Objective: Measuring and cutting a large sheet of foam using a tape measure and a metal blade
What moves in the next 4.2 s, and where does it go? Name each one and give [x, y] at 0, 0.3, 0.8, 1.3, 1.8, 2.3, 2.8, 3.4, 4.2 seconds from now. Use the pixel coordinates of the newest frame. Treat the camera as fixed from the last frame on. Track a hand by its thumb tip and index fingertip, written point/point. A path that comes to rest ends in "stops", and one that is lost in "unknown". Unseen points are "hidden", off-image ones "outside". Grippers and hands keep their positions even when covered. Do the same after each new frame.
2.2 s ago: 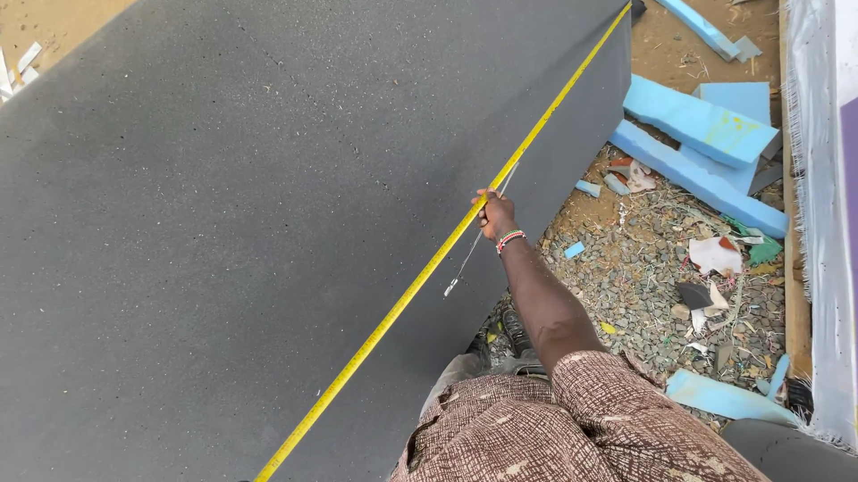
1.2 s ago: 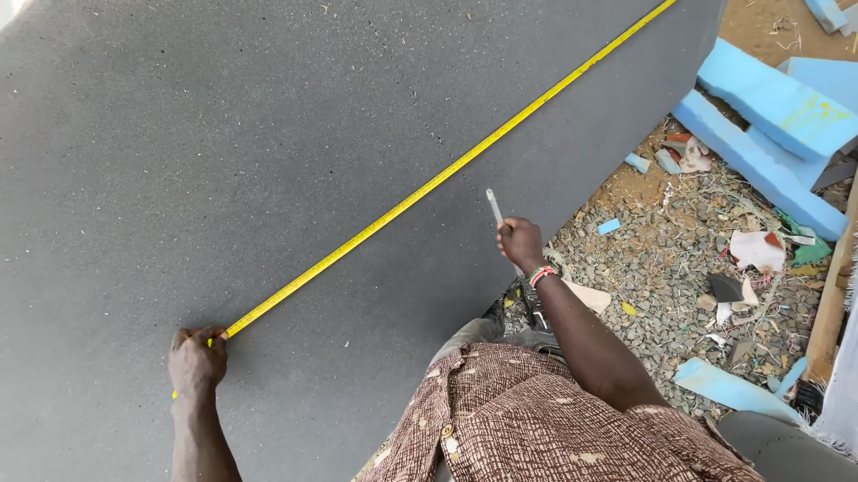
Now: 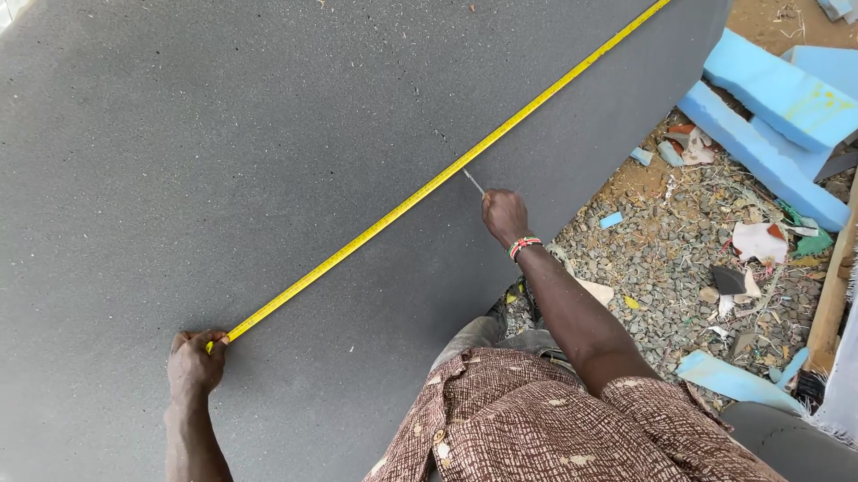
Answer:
yellow tape measure: [225, 339] [218, 338] [221, 337] [300, 388] [410, 410] [453, 379] [493, 351] [508, 270] [465, 220]
long thin metal blade: [476, 185] [511, 244] [528, 234] [549, 222] [573, 166] [534, 171] [485, 205] [491, 214] [485, 18]
left hand: [226, 336]/[226, 329] [221, 334]/[221, 329] [230, 330]/[225, 324] [331, 360]/[325, 368] [439, 387]/[440, 385] [472, 344]/[470, 353] [509, 303]/[509, 307] [508, 216]/[513, 224] [463, 154]/[477, 134]
right hand: [490, 199]/[492, 210] [525, 260]/[525, 263] [578, 311]/[579, 318] [546, 236]/[546, 241] [546, 189]/[543, 190] [520, 196]/[512, 211] [489, 234]/[486, 250] [517, 259]/[504, 240] [463, 161]/[472, 163]

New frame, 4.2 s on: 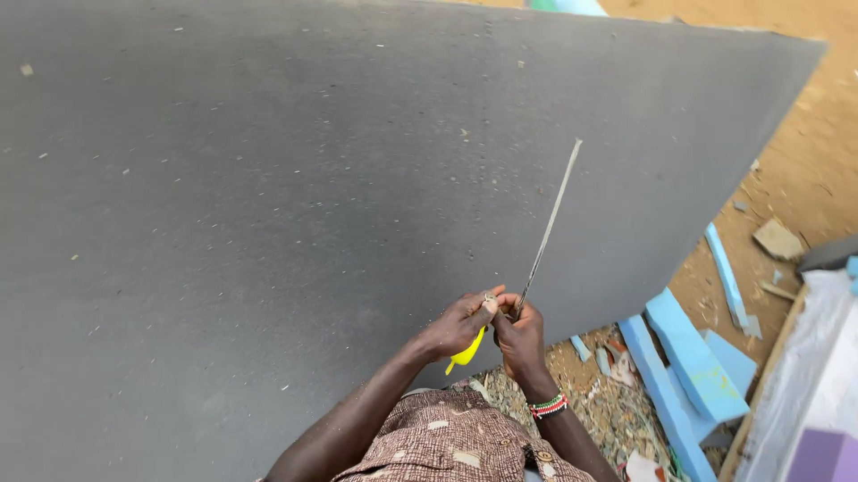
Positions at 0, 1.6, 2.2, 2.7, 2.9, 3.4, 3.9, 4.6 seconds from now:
yellow tape measure: [466, 348] [582, 314] [482, 194] [483, 170] [468, 150] [522, 99] [564, 70] [555, 78]
long thin metal blade: [551, 221] [526, 274] [376, 143] [369, 132] [344, 109] [404, 89] [466, 63] [468, 64]
left hand: [494, 299]/[505, 289] [64, 237]/[47, 225] [265, 242]/[172, 271] [268, 243]/[177, 269] [266, 242]/[176, 269] [259, 264]/[166, 281] [248, 256]/[157, 281] [253, 263]/[186, 291]
right hand: [484, 301]/[489, 305] [574, 309]/[582, 313] [441, 181]/[460, 188] [440, 160]/[455, 168] [426, 136]/[439, 148] [485, 94]/[496, 88] [531, 64]/[539, 53] [523, 66]/[538, 55]

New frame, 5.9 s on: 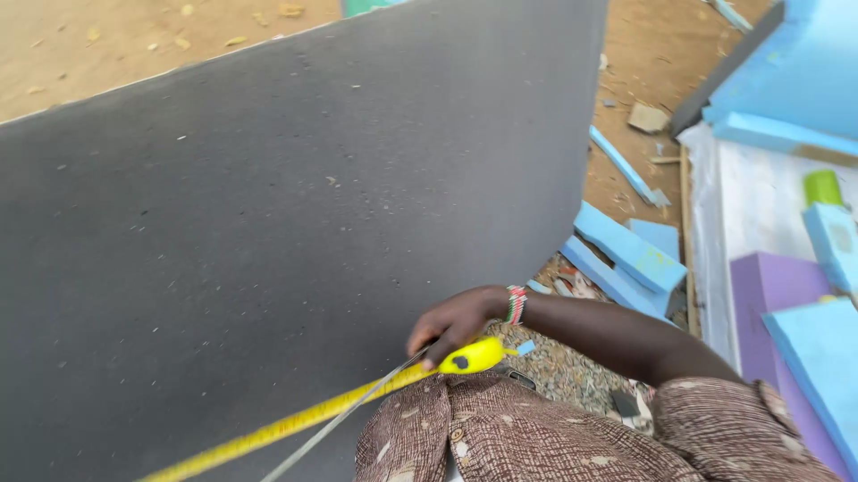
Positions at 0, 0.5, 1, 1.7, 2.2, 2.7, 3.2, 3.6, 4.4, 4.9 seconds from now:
large grey foam sheet: [288, 241] [288, 241] [288, 241] [288, 241] [288, 241] [303, 254] [307, 249] [309, 235] stops
yellow tape measure: [471, 356] [460, 420] [546, 452] [561, 466] [392, 328] [277, 153] [258, 170] [268, 179] [275, 186] [279, 178]
long thin metal blade: [342, 418] [393, 433] [436, 411] [503, 343] [482, 218] [370, 134] [318, 133] [284, 93] [269, 87] [324, 130]
right hand: [424, 366]/[432, 369] [413, 445]/[422, 431] [510, 440]/[500, 439] [554, 424]/[546, 427] [520, 314]/[505, 311] [423, 220]/[418, 232] [367, 193]/[359, 173] [339, 156]/[323, 137] [320, 132]/[310, 127] [354, 158]/[338, 147]

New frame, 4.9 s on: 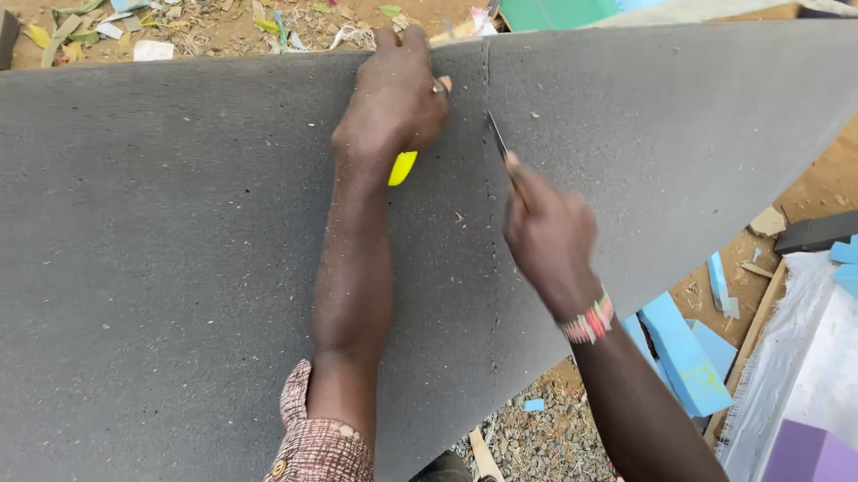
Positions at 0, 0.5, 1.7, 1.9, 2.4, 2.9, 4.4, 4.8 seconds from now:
large grey foam sheet: [402, 241] [406, 239] [381, 272] [370, 279] [362, 284] [367, 286] [530, 455] [480, 310]
yellow tape measure: [402, 167] [400, 162] [390, 122] [387, 120] [387, 125] [388, 128] [525, 317] [188, 98]
long thin metal blade: [497, 137] [509, 222] [509, 285] [496, 231] [511, 319] [512, 375] outside outside
left hand: [439, 85]/[418, 43] [449, 73]/[422, 47] [482, 169]/[469, 124] [483, 169]/[469, 123] [488, 167]/[466, 128] [493, 175]/[464, 132] [766, 229]/[628, 240] [449, 17]/outside
right hand: [519, 192]/[503, 166] [534, 308]/[525, 276] [531, 346]/[524, 361] [515, 250]/[501, 267] [530, 377]/[524, 394] [534, 444]/[529, 449] outside outside

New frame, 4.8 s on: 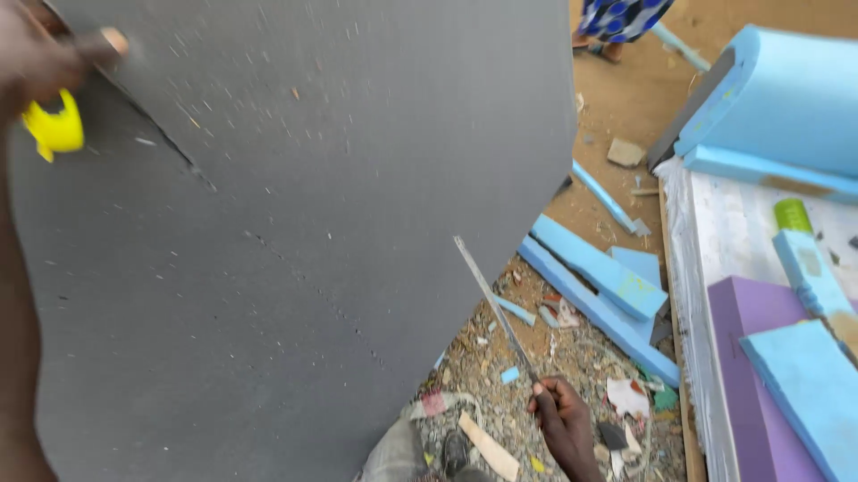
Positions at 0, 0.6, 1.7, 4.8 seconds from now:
large grey foam sheet: [282, 214] [297, 225] [227, 264] [341, 245]
yellow tape measure: [55, 126] [229, 205] [186, 190] [146, 219]
long thin metal blade: [495, 308] [450, 245] [262, 209] hidden
left hand: [145, 64]/[87, 58] [259, 179]/[228, 171] [257, 168]/[238, 166] [179, 176]/[166, 163]
right hand: [538, 383]/[533, 401] [442, 333]/[439, 334] [281, 222]/[287, 231] [462, 402]/[461, 400]

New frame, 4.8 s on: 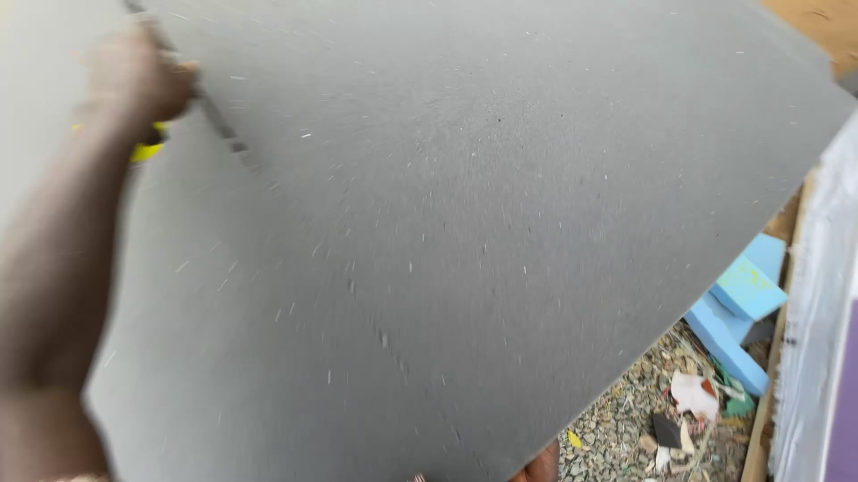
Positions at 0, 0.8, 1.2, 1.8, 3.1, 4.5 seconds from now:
large grey foam sheet: [389, 214] [350, 264] stops
yellow tape measure: [145, 145] [287, 433] [314, 424] [322, 422] [318, 419] outside
long thin metal blade: hidden [396, 204] [283, 178] [305, 193] [393, 281] [357, 259]
left hand: [184, 86]/[167, 66] [382, 391]/[299, 331] [384, 382]/[319, 334] [387, 382]/[329, 336] [386, 380]/[323, 332] [455, 428]/[475, 438]
right hand: [512, 421]/[510, 420] [442, 292]/[450, 303] [337, 225]/[347, 233] [340, 230]/[346, 239] [431, 334]/[445, 346] [397, 302]/[407, 306]

